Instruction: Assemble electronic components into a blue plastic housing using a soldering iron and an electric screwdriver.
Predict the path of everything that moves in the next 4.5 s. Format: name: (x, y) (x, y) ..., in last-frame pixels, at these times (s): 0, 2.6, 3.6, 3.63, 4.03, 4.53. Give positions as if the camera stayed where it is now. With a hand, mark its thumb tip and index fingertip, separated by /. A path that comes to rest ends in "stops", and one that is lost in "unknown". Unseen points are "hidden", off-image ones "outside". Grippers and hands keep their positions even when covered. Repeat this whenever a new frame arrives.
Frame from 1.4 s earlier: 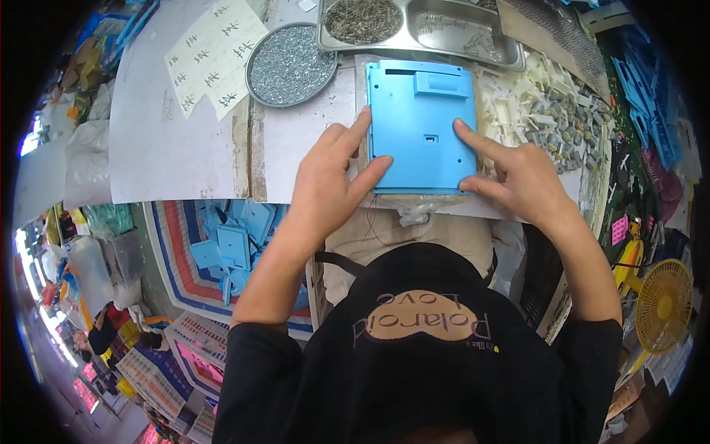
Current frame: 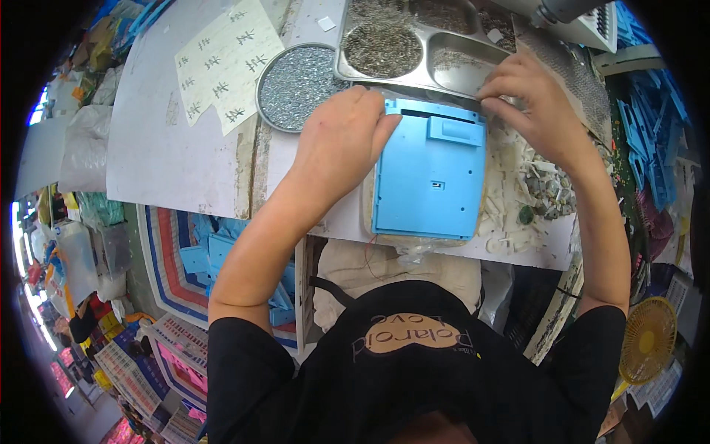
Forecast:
grey electric screwdriver: (566, 10) (556, 34) (617, 265) (616, 264) (605, 279) (548, 320)
small silver screw: hidden hidden (442, 215) (442, 216) (492, 241) (471, 240)
left hand: (395, 119)/(375, 118) (300, 82)/(295, 82) (438, 219)/(441, 208) (438, 219)/(442, 209) (443, 201)/(445, 194) (447, 200)/(455, 189)

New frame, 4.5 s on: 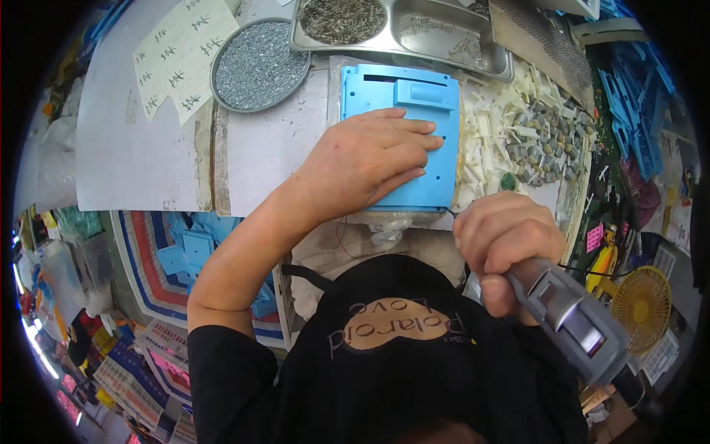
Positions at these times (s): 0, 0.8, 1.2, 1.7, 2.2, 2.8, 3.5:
grey electric screwdriver: (552, 302) (586, 163) (591, 59) (596, 55) (564, 153) (574, 175) outside
left hand: (418, 169)/(426, 157) (417, 172)/(430, 153) (418, 174)/(430, 157) (408, 173)/(415, 160) (380, 165)/(377, 162) (387, 166)/(392, 158) (285, 92)/(270, 69)
right hand: (468, 282)/(494, 265) (500, 164)/(514, 151) (555, 51)/(552, 59) (575, 65)/(539, 32) (526, 203)/(497, 140) (594, 284)/(567, 177) (512, 10)/outside

